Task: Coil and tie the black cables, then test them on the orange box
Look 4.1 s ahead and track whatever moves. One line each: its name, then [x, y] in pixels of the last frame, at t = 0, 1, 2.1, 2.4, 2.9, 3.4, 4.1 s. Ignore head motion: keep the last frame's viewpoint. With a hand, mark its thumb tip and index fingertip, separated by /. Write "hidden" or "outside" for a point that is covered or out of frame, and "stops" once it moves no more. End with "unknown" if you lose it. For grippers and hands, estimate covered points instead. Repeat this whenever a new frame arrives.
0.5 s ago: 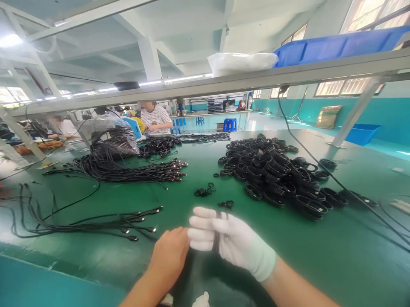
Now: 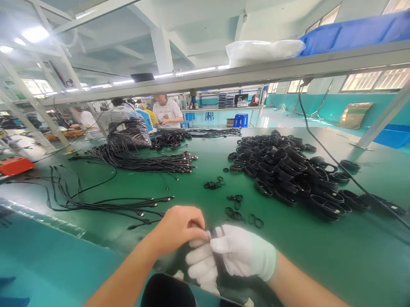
black cable: [217, 252] [213, 253] [211, 242] [215, 247] [219, 252] [213, 237] [214, 232]
left hand: [205, 235]/[203, 234] [209, 248]/[198, 237] [206, 236]/[211, 236] [207, 237]/[221, 226] [208, 237]/[220, 242] [205, 222]/[213, 236] [205, 223]/[208, 218]
right hand: [213, 246]/[202, 249] [211, 249]/[194, 248] [210, 261]/[195, 269] [216, 274]/[204, 293] unknown

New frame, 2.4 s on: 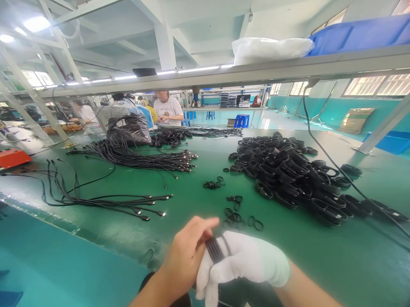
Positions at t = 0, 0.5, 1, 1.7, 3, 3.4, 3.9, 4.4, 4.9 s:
black cable: [215, 250] [218, 255] [212, 239] [213, 234] [211, 234] [226, 212] [254, 191] [236, 201] [260, 221]
black elastic band: hidden hidden hidden hidden hidden hidden [234, 219] [235, 226] [237, 241]
left hand: [206, 238]/[220, 228] [208, 239]/[220, 245] [204, 222]/[212, 237] [204, 223]/[208, 218] [198, 220]/[213, 220] [198, 209]/[201, 203] [227, 219]/[231, 224] [217, 203]/[218, 210] [216, 223]/[215, 232]

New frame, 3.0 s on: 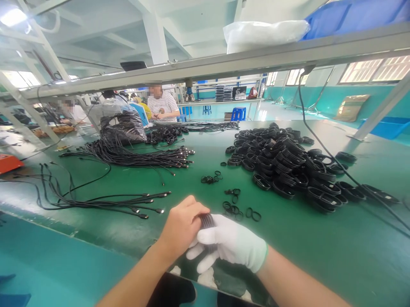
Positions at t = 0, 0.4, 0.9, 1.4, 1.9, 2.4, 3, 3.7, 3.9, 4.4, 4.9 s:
black cable: [208, 229] [222, 206] [249, 183] [231, 194] [255, 213] [221, 212] [217, 211] [229, 207] [227, 206] [216, 212] [218, 209]
black elastic band: hidden hidden [231, 211] [232, 219] [232, 234] [208, 218] [203, 218] [215, 207] hidden hidden hidden
left hand: [195, 215]/[210, 214] [194, 205]/[197, 198] [224, 212]/[228, 217] [214, 197]/[215, 204] [211, 218]/[210, 226] [203, 240]/[213, 206] [202, 211]/[201, 220] [208, 202]/[209, 206] [208, 195]/[211, 190] [203, 201]/[218, 200] [204, 193]/[207, 186]
right hand: [198, 235]/[190, 233] [216, 204]/[209, 200] [239, 179]/[238, 177] [219, 194]/[222, 189] [270, 244]/[245, 223] [214, 231]/[203, 209] [215, 234]/[202, 210] [228, 226]/[216, 201] [225, 224]/[212, 201] [218, 214]/[206, 212] [221, 192]/[204, 209]

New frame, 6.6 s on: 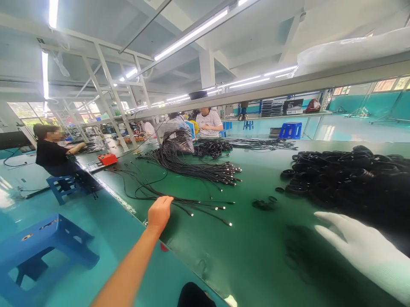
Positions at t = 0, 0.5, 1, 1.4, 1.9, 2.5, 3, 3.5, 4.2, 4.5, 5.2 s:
black cable: [174, 203] [205, 245] [283, 252] [304, 244] [313, 257] [320, 267] [336, 258] [312, 283] [304, 282] [313, 262] [292, 289]
left hand: [175, 205]/[175, 201] [196, 238]/[207, 242] [261, 230]/[265, 242] [299, 225]/[295, 241] [279, 259]/[282, 270] [304, 237]/[297, 247] [285, 232]/[285, 248] [288, 242]/[281, 243] [286, 261]/[277, 255] unknown
right hand: [315, 225]/[313, 218] [285, 234]/[271, 238] [289, 260]/[260, 264] [296, 259]/[270, 265] [364, 215]/[344, 207] [329, 251]/[282, 243] [341, 242]/[299, 221] [319, 277]/[276, 260] [310, 278]/[280, 273] [313, 250]/[287, 237] [295, 280]/[285, 277]

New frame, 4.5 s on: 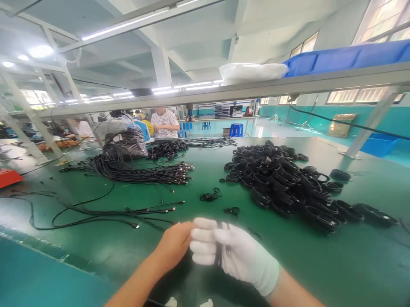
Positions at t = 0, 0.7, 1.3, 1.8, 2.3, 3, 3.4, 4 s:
black cable: [220, 245] [211, 274] [219, 234] [210, 271] [208, 257] [213, 270] [208, 264] [209, 254]
right hand: [219, 235]/[206, 229] [205, 267]/[202, 267] [213, 226]/[205, 216] [206, 273]/[189, 275] [204, 264]/[189, 273] [213, 301]/outside [227, 235]/[209, 261] [204, 272]/[190, 244]

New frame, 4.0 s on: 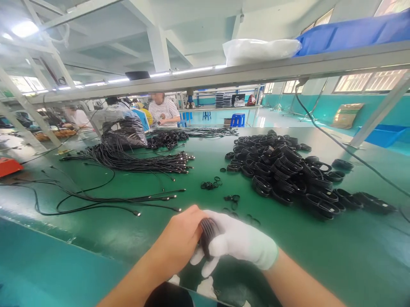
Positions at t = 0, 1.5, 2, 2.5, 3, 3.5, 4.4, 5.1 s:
black cable: [209, 237] [224, 213] [245, 192] [237, 205] [227, 203] [215, 222] [228, 213] [215, 216]
black elastic band: hidden hidden hidden [219, 211] [207, 225] [219, 239] [213, 213] hidden
left hand: [200, 222]/[211, 232] [199, 206]/[201, 199] [220, 213]/[220, 218] [207, 207]/[207, 218] [197, 235]/[211, 225] [214, 245]/[213, 223] [209, 201]/[211, 206] [201, 204]/[215, 200]
right hand: [206, 253]/[191, 228] [218, 210]/[210, 210] [232, 189]/[232, 186] [235, 216]/[221, 208] [218, 222]/[211, 205] [209, 241]/[207, 197] [229, 228]/[213, 205] [225, 206]/[210, 216]

